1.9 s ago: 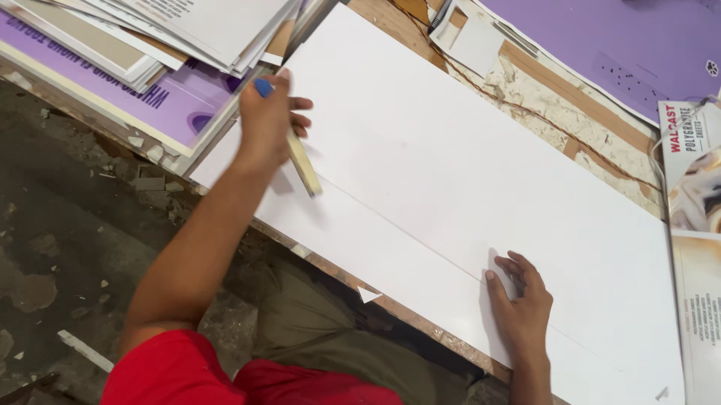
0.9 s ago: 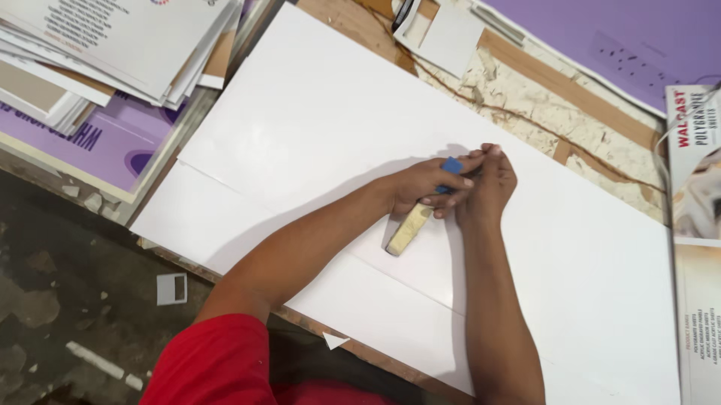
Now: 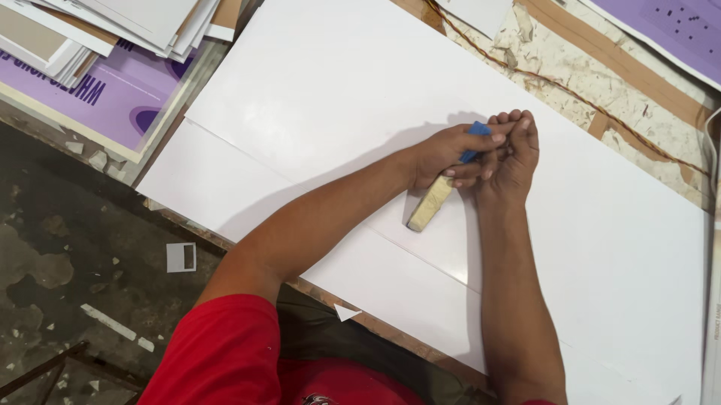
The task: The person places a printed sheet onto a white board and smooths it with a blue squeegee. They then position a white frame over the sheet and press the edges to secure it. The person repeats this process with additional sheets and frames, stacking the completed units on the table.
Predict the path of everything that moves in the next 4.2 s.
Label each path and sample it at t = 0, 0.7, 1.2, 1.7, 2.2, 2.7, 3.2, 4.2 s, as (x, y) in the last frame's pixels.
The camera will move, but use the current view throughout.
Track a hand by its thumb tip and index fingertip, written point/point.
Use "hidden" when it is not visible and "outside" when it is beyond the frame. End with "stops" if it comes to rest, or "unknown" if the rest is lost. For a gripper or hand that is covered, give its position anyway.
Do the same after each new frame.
blue-tipped squeegee with cream handle: (447, 178) (449, 178) (448, 176) (451, 183) (453, 143) (422, 107) (470, 99) outside
folding cover with two grey inner panels: hidden (548, 52) (548, 52) (548, 52) (548, 52) (535, 62) (588, 53) (547, 135)
left hand: (496, 134)/(521, 125) (500, 135)/(525, 130) (500, 121)/(505, 158) (512, 150)/(526, 144) (478, 91)/(486, 94) (457, 58)/(443, 45) (524, 65)/(516, 67) outside
right hand: (527, 117)/(520, 113) (546, 120)/(524, 110) (529, 115)/(517, 105) (554, 116)/(529, 120) (569, 114)/(570, 113) (522, 109)/(557, 93) (576, 107)/(607, 104) (464, 185)/(474, 105)

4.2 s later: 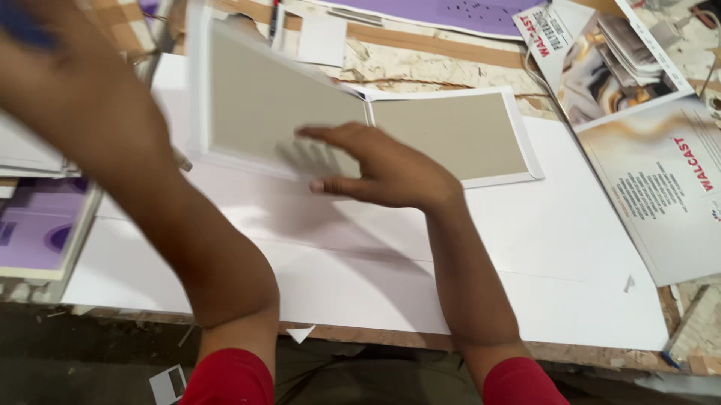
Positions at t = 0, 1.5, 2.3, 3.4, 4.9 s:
blue-tipped squeegee with cream handle: (101, 90) (310, 228) (179, 167) (193, 204) (252, 164)
folding cover with two grey inner panels: (370, 133) (327, 168) (374, 195) (366, 193) (371, 189)
left hand: (219, 66)/(178, 31) (330, 208)/(328, 198) (212, 149)/(214, 146) (232, 198)/(243, 194) (250, 146)/(252, 146)
right hand: (324, 192)/(310, 133) (330, 165)/(331, 142) (386, 219)/(385, 189) (362, 246)/(354, 196) (438, 171)/(471, 152)

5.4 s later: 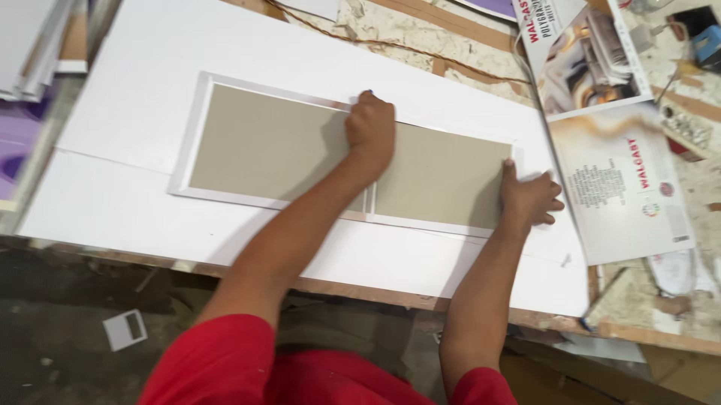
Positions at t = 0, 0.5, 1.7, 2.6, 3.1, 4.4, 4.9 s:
blue-tipped squeegee with cream handle: hidden hidden (471, 153) (474, 159) (451, 202) (267, 137) hidden
folding cover with two grey inner panels: (375, 166) (375, 166) (370, 122) (369, 121) (369, 121) (363, 123) (354, 120)
left hand: (369, 103)/(366, 109) (362, 94)/(362, 93) (496, 159)/(502, 154) (497, 175)/(501, 179) (473, 228)/(475, 230) (290, 138)/(308, 128) (377, 185)/(377, 181)
right hand: (504, 166)/(546, 174) (484, 160)/(503, 169) (496, 178)/(501, 178) (466, 241)/(478, 235) (468, 231)/(496, 239) (456, 251)/(482, 224) (453, 242)/(482, 226)

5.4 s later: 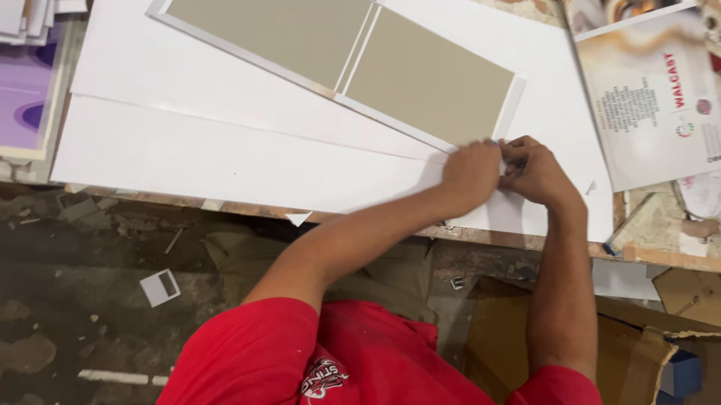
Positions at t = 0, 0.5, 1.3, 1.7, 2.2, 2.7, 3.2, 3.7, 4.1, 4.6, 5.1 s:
blue-tipped squeegee with cream handle: hidden hidden hidden (414, 126) (477, 126) (472, 149) (441, 170) (415, 190) stops
folding cover with two grey inner panels: (358, 49) (371, 38) (377, 43) (377, 43) (377, 43) (384, 39) (396, 41) (374, 56) outside outside hidden
left hand: (494, 170)/(484, 160) (222, 49)/(224, 54) (367, 104)/(365, 103) (453, 122)/(457, 119) (512, 143)/(524, 139) (514, 165)/(517, 167) (472, 196)/(484, 188) outside (77, 5)/(42, 24) outside outside
right hand: (497, 180)/(500, 154) (492, 167)/(506, 149) (483, 154)/(507, 134) (496, 177)/(511, 169) (513, 175)/(526, 170) (522, 110)/(536, 93) (529, 107)/(555, 91) (528, 100)/(542, 111) (542, 41)/(552, 5) outside unknown

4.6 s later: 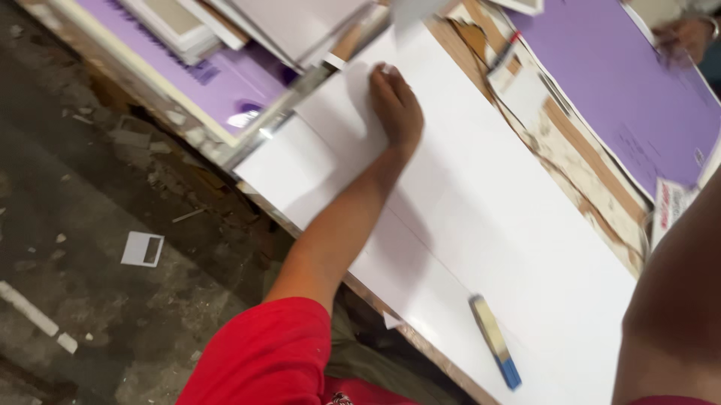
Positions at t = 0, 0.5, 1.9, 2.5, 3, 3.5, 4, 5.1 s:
blue-tipped squeegee with cream handle: (495, 341) (495, 341) (495, 341) (495, 341) (495, 341) (495, 341) (495, 341) (454, 218)
folding cover with two grey inner panels: (417, 11) hidden outside outside outside outside hidden hidden
printed folding cover with white and grey inner panels: hidden hidden (548, 183) (564, 222) (533, 192) (506, 181) (475, 151) (496, 149)
left hand: (395, 71)/(387, 65) (423, 64)/(413, 55) (464, 83)/(456, 77) (512, 200)/(491, 192) (454, 65)/(471, 78) (397, 88)/(387, 75) (492, 236)/(503, 231) (503, 239)/(502, 222)

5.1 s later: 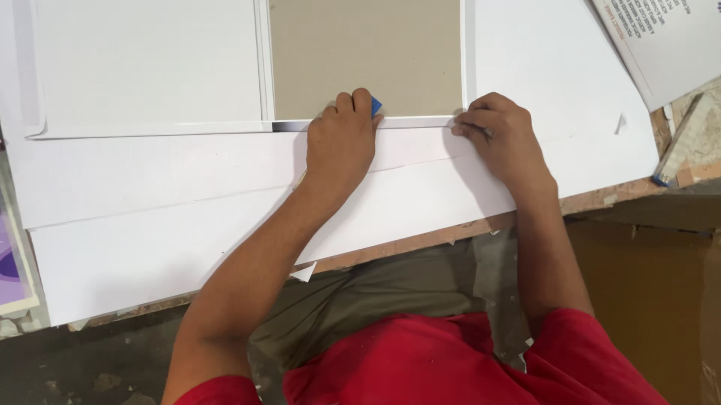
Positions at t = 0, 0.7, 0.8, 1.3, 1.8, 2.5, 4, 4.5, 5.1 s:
blue-tipped squeegee with cream handle: (340, 129) (331, 124) (322, 117) (307, 118) (320, 126) (318, 125) (337, 126) (332, 127) (329, 129)
printed folding cover with white and grey inner panels: (265, 54) (252, 58) (247, 52) (243, 46) (251, 48) (250, 53) (271, 30) (266, 36) (265, 35)
small white paper scrap: hidden hidden hidden (444, 113) (513, 153) (609, 208) (603, 152) (601, 152) (569, 136)
left hand: (379, 119)/(358, 109) (368, 97)/(375, 70) (364, 90)/(374, 66) (351, 98)/(358, 86) (358, 113)/(365, 111) (356, 112)/(364, 108) (359, 119)/(368, 106) stops
right hand: (455, 132)/(457, 120) (470, 107)/(475, 103) (469, 97)/(476, 95) (449, 101)/(447, 104) (352, 229)/(346, 224) (611, 218)/(602, 215) (594, 189)/(613, 163) (615, 168)/(631, 147) (577, 160)/(609, 130)

